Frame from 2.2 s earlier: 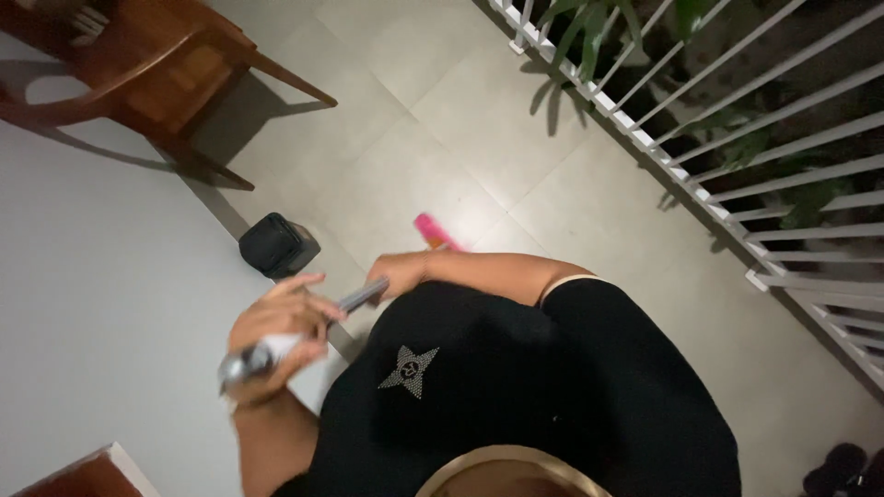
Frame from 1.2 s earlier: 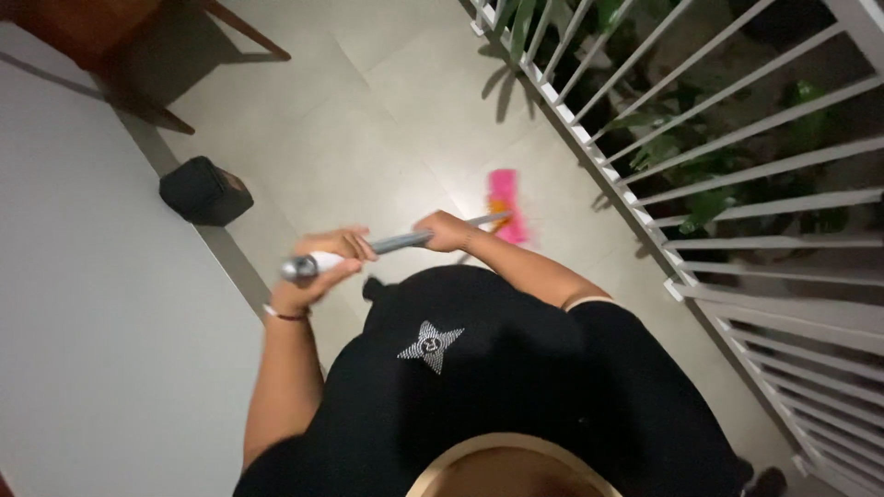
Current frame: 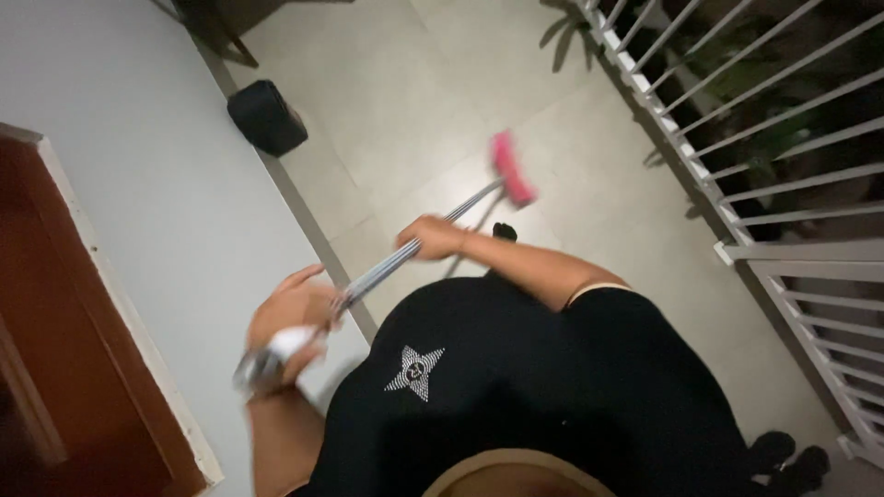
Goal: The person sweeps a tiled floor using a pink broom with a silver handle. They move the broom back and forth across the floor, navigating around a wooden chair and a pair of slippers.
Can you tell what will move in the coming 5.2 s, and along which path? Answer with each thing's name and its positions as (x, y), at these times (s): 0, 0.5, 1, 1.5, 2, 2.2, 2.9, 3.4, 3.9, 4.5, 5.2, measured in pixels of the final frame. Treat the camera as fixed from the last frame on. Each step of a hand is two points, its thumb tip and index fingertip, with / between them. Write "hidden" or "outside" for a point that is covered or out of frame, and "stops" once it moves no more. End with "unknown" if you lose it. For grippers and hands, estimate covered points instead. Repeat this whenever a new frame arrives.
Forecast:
pink broom with silver handle: (405, 253) (406, 269) (432, 183) (499, 128) (510, 47) (507, 28) (489, 94) (577, 27) (564, 163) (680, 194) (756, 222)
left hand: (331, 349)/(342, 329) (370, 345)/(354, 345) (372, 255)/(372, 255) (473, 128)/(458, 140) outside outside outside outside (625, 33)/(612, 20) (742, 59)/(740, 51) (837, 145)/(835, 130)
right hand: (410, 255)/(400, 251) (410, 269)/(402, 270) (430, 193)/(419, 189) (487, 154)/(478, 152) (501, 96)/(498, 89) (511, 89)/(510, 82) (476, 158)/(480, 165) (572, 73)/(568, 89) (522, 206)/(531, 206) (619, 230)/(631, 221) (692, 227)/(696, 231)

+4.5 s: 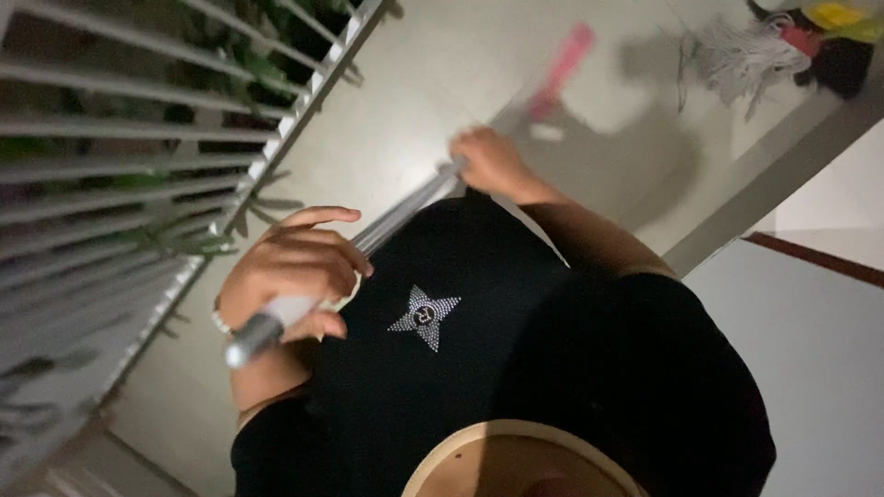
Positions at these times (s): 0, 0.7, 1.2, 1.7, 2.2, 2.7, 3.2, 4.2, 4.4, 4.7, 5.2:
pink broom with silver handle: (439, 181) (444, 76) (482, 26) outside outside outside (510, 13) outside outside outside (740, 124)
left hand: (355, 339)/(335, 312) (389, 158)/(365, 145) outside outside outside outside (568, 120)/(536, 115) outside outside outside outside
right hand: (468, 166)/(454, 157) (445, 89)/(446, 77) (500, 72)/(504, 57) outside outside outside (482, 42)/(492, 31) outside outside outside (653, 156)/(656, 143)

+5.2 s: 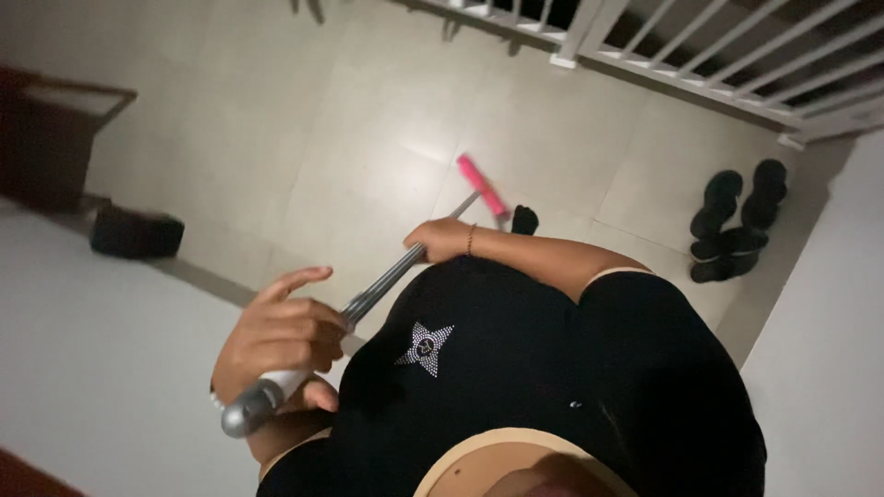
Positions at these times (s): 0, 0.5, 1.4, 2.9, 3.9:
pink broom with silver handle: (409, 260) (397, 288) (380, 277) (331, 180) (292, 180)
left hand: (341, 415)/(331, 378) (344, 391)/(340, 395) (320, 384)/(327, 385) (292, 232)/(303, 247) (245, 262)/(258, 273)
right hand: (418, 262)/(426, 258) (420, 265)/(417, 266) (401, 261)/(403, 258) (360, 191)/(361, 188) (316, 188)/(330, 181)

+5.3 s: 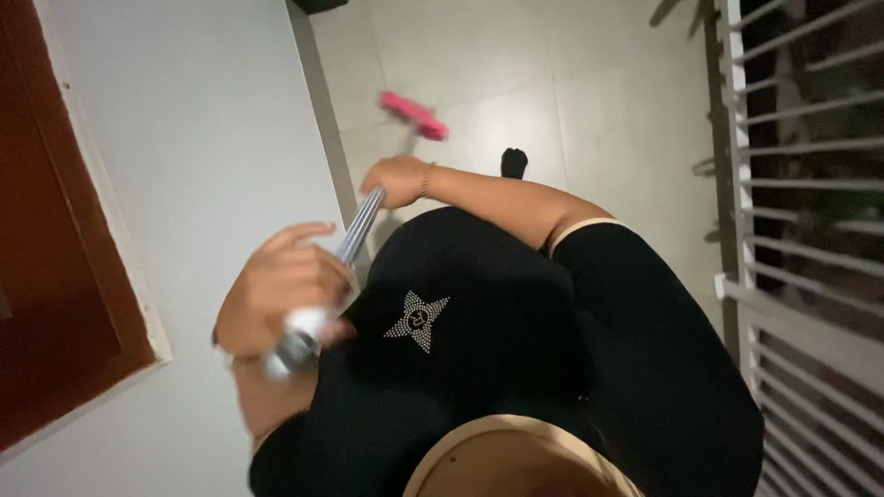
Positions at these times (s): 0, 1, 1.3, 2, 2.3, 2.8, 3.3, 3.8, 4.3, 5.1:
pink broom with silver handle: (370, 207) (478, 52) (571, 19) outside outside outside outside outside outside outside
left hand: (358, 338)/(344, 319) (471, 61)/(457, 80) (507, 63)/(500, 66) outside outside outside outside outside outside outside
right hand: (376, 201)/(388, 202) (467, 85)/(464, 87) (561, 42)/(563, 46) (548, 10)/(549, 18) outside outside outside outside outside outside

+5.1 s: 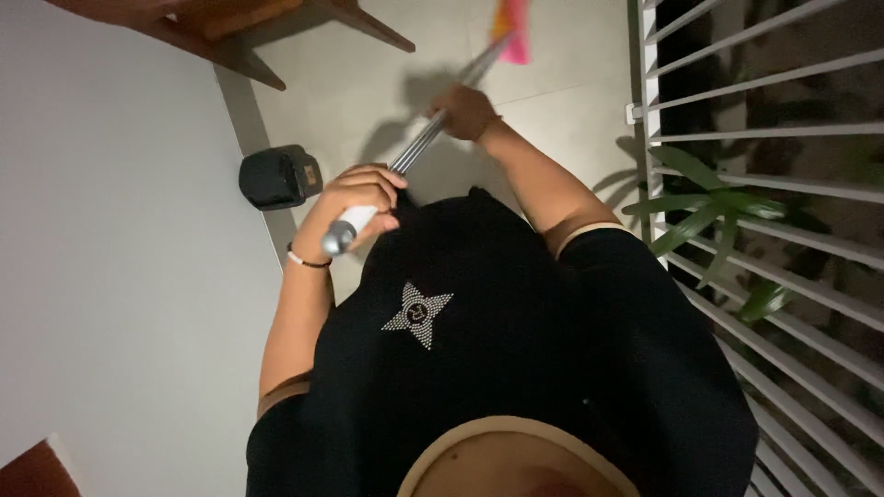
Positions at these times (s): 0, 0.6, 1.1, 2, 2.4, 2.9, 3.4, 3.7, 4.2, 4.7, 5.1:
pink broom with silver handle: (432, 127) (433, 178) (309, 354) (394, 429) (498, 419) (511, 462) outside outside outside outside outside
left hand: (405, 226)/(382, 222) (369, 241)/(365, 247) outside outside outside outside outside outside outside outside outside
right hand: (431, 114)/(443, 124) (451, 166)/(458, 163) (331, 302)/(331, 294) (401, 358)/(402, 362) (486, 363)/(492, 360) (497, 396)/(498, 390) (416, 471)/(428, 461) outside outside (399, 489)/(401, 479) outside/(382, 492)

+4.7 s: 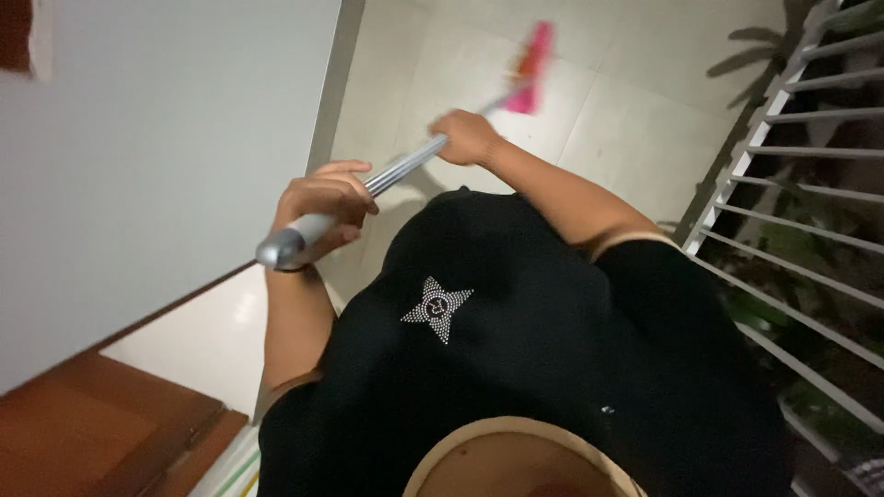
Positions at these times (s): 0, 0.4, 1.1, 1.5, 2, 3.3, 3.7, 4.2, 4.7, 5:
pink broom with silver handle: (430, 149) (471, 59) outside outside outside outside outside outside outside outside
left hand: (374, 237)/(356, 233) (437, 202)/(413, 198) outside outside outside outside outside outside unknown
right hand: (433, 148)/(438, 142) (439, 69)/(461, 73) outside outside outside outside outside outside outside outside

